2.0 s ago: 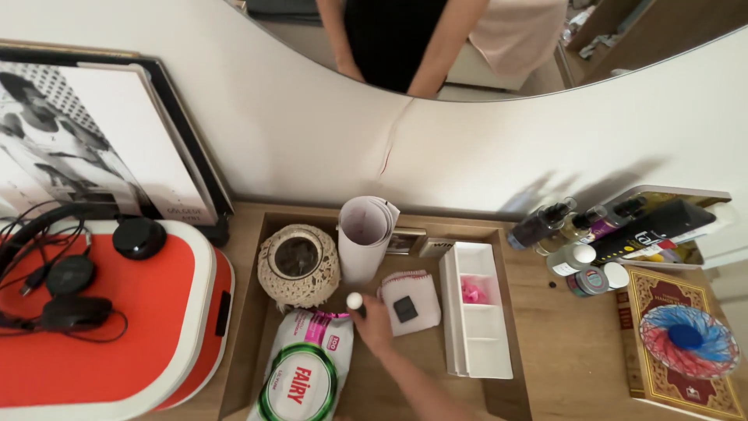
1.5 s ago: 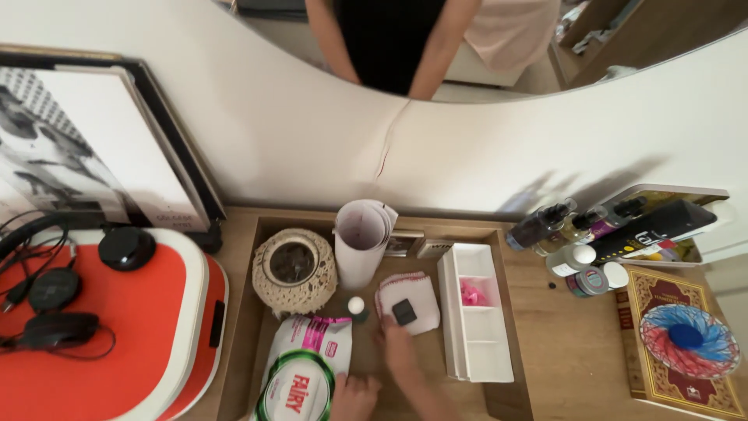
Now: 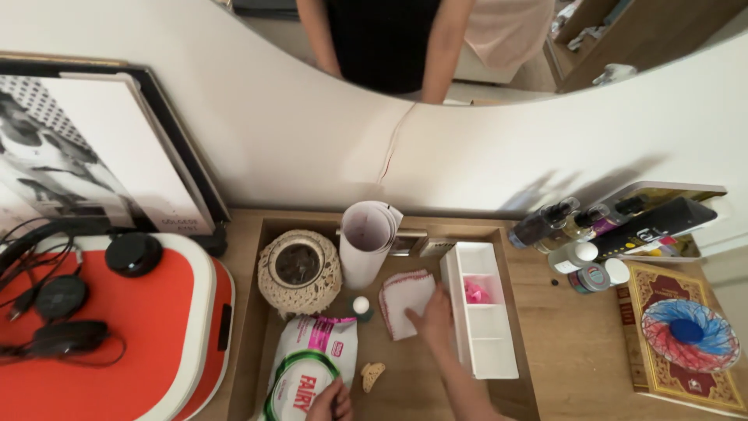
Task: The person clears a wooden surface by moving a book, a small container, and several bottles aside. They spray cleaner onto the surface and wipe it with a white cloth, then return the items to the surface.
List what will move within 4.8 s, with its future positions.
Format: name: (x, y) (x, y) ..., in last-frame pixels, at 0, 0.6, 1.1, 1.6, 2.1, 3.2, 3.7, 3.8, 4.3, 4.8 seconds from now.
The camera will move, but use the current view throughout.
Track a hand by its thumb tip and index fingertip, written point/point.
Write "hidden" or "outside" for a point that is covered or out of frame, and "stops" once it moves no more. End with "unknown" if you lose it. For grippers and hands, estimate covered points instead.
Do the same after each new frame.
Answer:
pale pink cloth with stitched edge: (408, 304) (446, 338) (507, 375) (585, 393) (587, 388) (563, 358) stops
CD spinning top with orange ball: (688, 333) (688, 333) (688, 333) (688, 333) (688, 333) (688, 333) (688, 333) (688, 333) (688, 333) (700, 317)
left hand: (339, 380)/(338, 396) (433, 393)/(437, 375) (527, 405)/outside (487, 353)/(493, 369) outside unknown
right hand: (407, 314)/(437, 283) (475, 319)/(480, 286) outside/(541, 387) (683, 379)/(712, 356) (621, 342)/(647, 326) unknown

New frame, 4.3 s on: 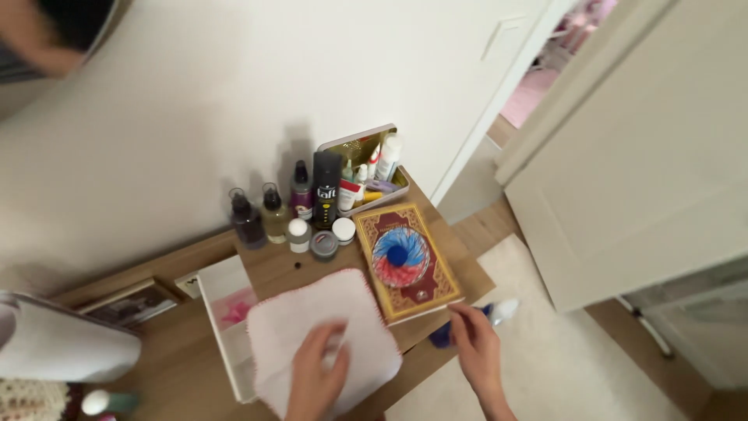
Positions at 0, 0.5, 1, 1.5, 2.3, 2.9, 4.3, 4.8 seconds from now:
CD spinning top with orange ball: (400, 256) (405, 252) (389, 298) (372, 291) (387, 261) (412, 293) hidden outside
maroon and gold book: (406, 262) (406, 262) (407, 260) (404, 252) (412, 260) (438, 239) outside outside
left hand: (345, 352)/(344, 325) (407, 258)/(399, 240) (389, 295)/(395, 274) (361, 294)/(374, 283) (386, 261)/(395, 265) (395, 303)/(404, 291) outside outside
right hand: (455, 321)/(449, 310) (439, 285)/(454, 260) (426, 292)/(450, 260) (431, 270)/(438, 259) (439, 267)/(440, 273) (472, 261)/(460, 251) outside outside

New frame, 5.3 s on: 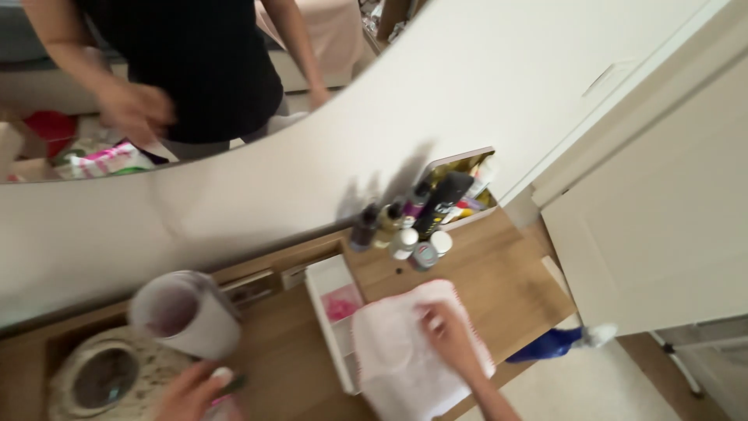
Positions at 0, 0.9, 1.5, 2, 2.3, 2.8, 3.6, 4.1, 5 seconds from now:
small jar with grey lid: (423, 256) (449, 268) (267, 379) (273, 363) stops
small jar with white lid: (441, 242) (452, 237) (282, 362) (291, 351) (296, 346) stops
dark spray bottle: (363, 228) (363, 228) (363, 228) (363, 228) (377, 208) (309, 315) (296, 385) stops
clear bottle with white cap: (403, 243) (403, 243) (403, 243) (403, 243) (418, 221) (392, 297) (324, 368) hidden hidden
purple spray bottle: (415, 202) (415, 202) (415, 202) (415, 202) (415, 202) (415, 202) (415, 202) (432, 178) (408, 202)
black hairspray can: (442, 203) (442, 203) (442, 203) (442, 203) (442, 203) (442, 203) (442, 203) (452, 191) (463, 253)
right hand: (421, 324)/(416, 309) (450, 249)/(456, 225) (299, 362)/(287, 354) (345, 321)/(344, 319) (409, 239)/(429, 214) (378, 316)/(384, 280) (344, 377)/(334, 354) (455, 197)/(471, 157) (484, 264)/(490, 235)

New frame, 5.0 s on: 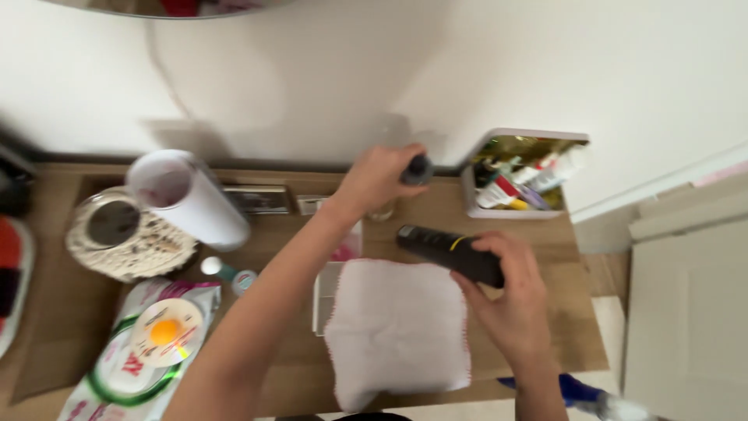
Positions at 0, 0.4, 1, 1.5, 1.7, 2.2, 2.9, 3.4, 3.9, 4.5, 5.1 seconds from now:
yellowish spray bottle: (383, 206) (342, 218) (288, 234) (250, 246) (238, 249) stops
purple spray bottle: (411, 171) (259, 214) stops
black hairspray can: (451, 254) (308, 227) (284, 212) (288, 226) stops
open tin of cosmetics: (520, 178) (520, 178) (520, 178) (520, 178) (520, 178) (515, 191) (479, 214) (200, 390) (198, 420) (241, 405) (241, 405)
left hand: (414, 188)/(417, 156) (266, 237)/(253, 199) (260, 230)/(245, 203) (267, 235)/(260, 201) (392, 223)/(391, 193) (469, 178)/(465, 177) (410, 201)/(411, 200) (163, 370)/(173, 357) (177, 406)/(185, 404) (203, 388)/(216, 375) (362, 374)/(371, 357)
right hand: (456, 275)/(475, 242) (298, 244)/(307, 208) (267, 238)/(267, 193) (500, 224)/(502, 212) (565, 209)/(566, 205) (547, 211)/(548, 203) (516, 238)/(513, 229) (329, 370)/(334, 359) (286, 413)/(288, 401) outside (397, 241)/(399, 238)

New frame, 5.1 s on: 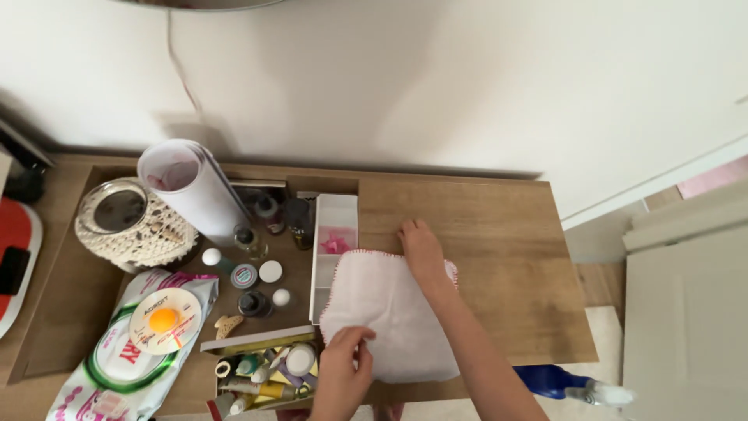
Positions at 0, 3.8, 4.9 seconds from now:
pale pink cloth with stitched edge: (392, 316) (282, 367) (296, 265)
blue cleaner spray bottle: (555, 382) outside (524, 393)
left hand: (367, 354)/(375, 337) (221, 394)/(228, 379) (128, 378)/(112, 357)
right hand: (400, 234)/(402, 232) (577, 342)/(588, 359) (596, 383)/(582, 366)

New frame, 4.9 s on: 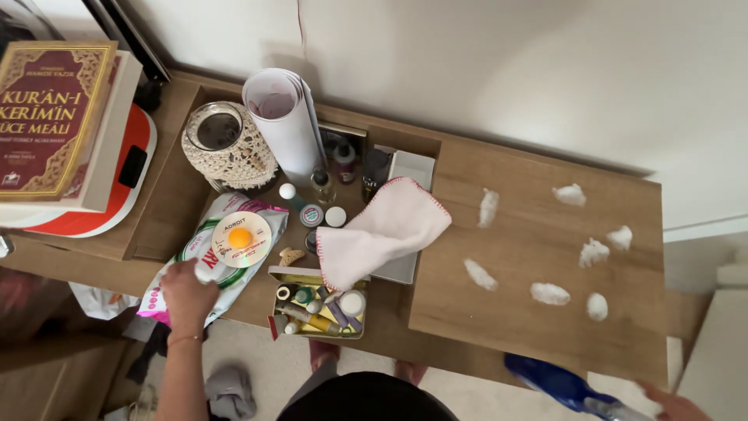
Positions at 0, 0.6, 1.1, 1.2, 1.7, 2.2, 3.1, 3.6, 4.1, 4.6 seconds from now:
blue cleaner spray bottle: (561, 386) (557, 369) (557, 369) (557, 369) (557, 369) (557, 369) (557, 369) (557, 369) (568, 379) (424, 362)
Fairy wipes pack: (216, 260) (204, 246) (183, 248) (175, 242) (181, 244) (183, 244) (242, 255) stops
white wet wipe: hidden hidden hidden hidden hidden (180, 232) (391, 228) (574, 305) (435, 258) (392, 213)
left hand: (213, 283)/(202, 262) (223, 257)/(196, 237) (217, 261)/(213, 251) (214, 266)/(213, 259) (208, 252)/(168, 232) (211, 245)/(171, 226) (163, 234)/(152, 211) (573, 275)/(554, 275) (440, 235)/(436, 226) (379, 209)/(361, 211)
right hand: (650, 399)/(637, 379) (304, 303)/(290, 289) (201, 230)/(190, 224) (188, 237)/(190, 234) (193, 242)/(193, 241) (186, 227)/(185, 228) (439, 220)/(414, 202) (666, 327)/(689, 303) outside/(617, 389) (474, 394)/(467, 369)

